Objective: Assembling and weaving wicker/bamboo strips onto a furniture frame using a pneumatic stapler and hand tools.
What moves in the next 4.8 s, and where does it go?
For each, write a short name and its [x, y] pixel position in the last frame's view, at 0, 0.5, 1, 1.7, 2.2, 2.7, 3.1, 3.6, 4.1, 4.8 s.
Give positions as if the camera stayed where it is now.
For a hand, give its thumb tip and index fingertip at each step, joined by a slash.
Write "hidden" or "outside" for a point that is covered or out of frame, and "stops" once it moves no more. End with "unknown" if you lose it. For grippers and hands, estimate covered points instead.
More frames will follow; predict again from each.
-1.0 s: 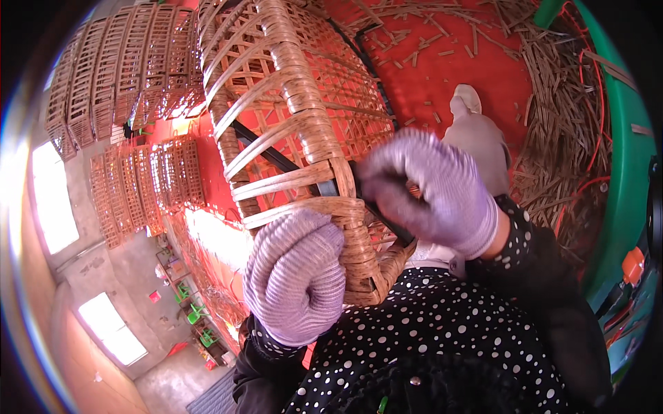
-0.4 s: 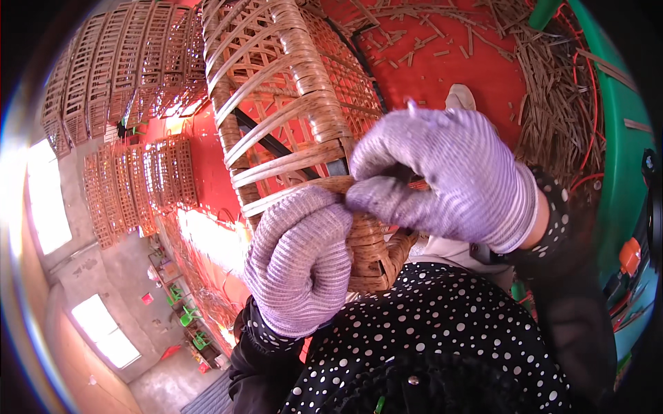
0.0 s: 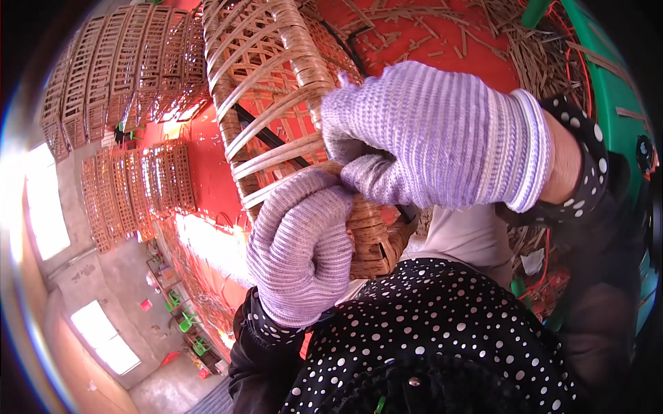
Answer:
woven wicker furniture frame: [295, 109] [300, 114] [286, 118] [287, 120] [289, 119] [279, 131] [271, 130] [263, 139] [307, 125] [325, 106]
left hand: [338, 209]/[340, 194] [351, 218]/[321, 189] [323, 212]/[299, 196] [326, 209]/[310, 188] [325, 212]/[312, 196] [331, 218]/[301, 200] [348, 216]/[302, 172] [349, 216]/[294, 189] [328, 186]/[311, 165] [335, 156]/[311, 140]
right hand: [351, 165]/[348, 143] [349, 181]/[343, 158] [329, 194]/[328, 172] [326, 181]/[326, 156] [331, 191]/[315, 143] [327, 194]/[314, 144] [343, 189]/[326, 141] [340, 184]/[335, 135] [412, 154]/[405, 114] [420, 164]/[443, 118]

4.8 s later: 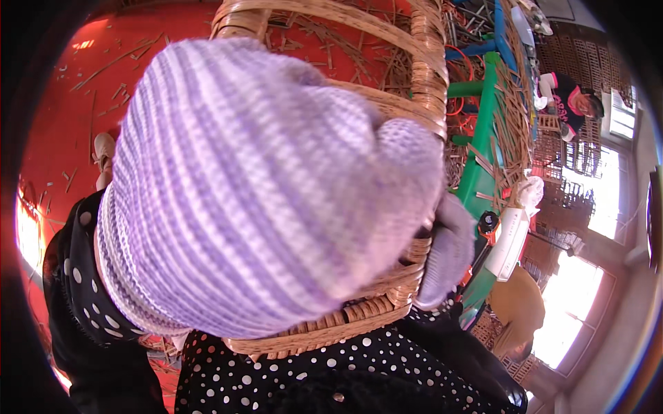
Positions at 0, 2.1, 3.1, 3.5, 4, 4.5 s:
woven wicker furniture frame: [342, 114] [395, 151] [433, 171] [425, 152] [415, 151] [417, 150]
orange-handled pointed metal tool: hidden [453, 309] [509, 268] [477, 271] [472, 276] [479, 270]
left hand: [394, 209]/[380, 174] [416, 145]/[382, 145] [461, 192]/[436, 189] [447, 202]/[429, 204] [453, 227]/[438, 220] [428, 213]/[417, 209]
right hand: [420, 230]/[431, 193] [516, 293]/[506, 289] [494, 290]/[503, 263] [484, 306]/[484, 261] [478, 316]/[483, 268] [479, 309]/[484, 266]

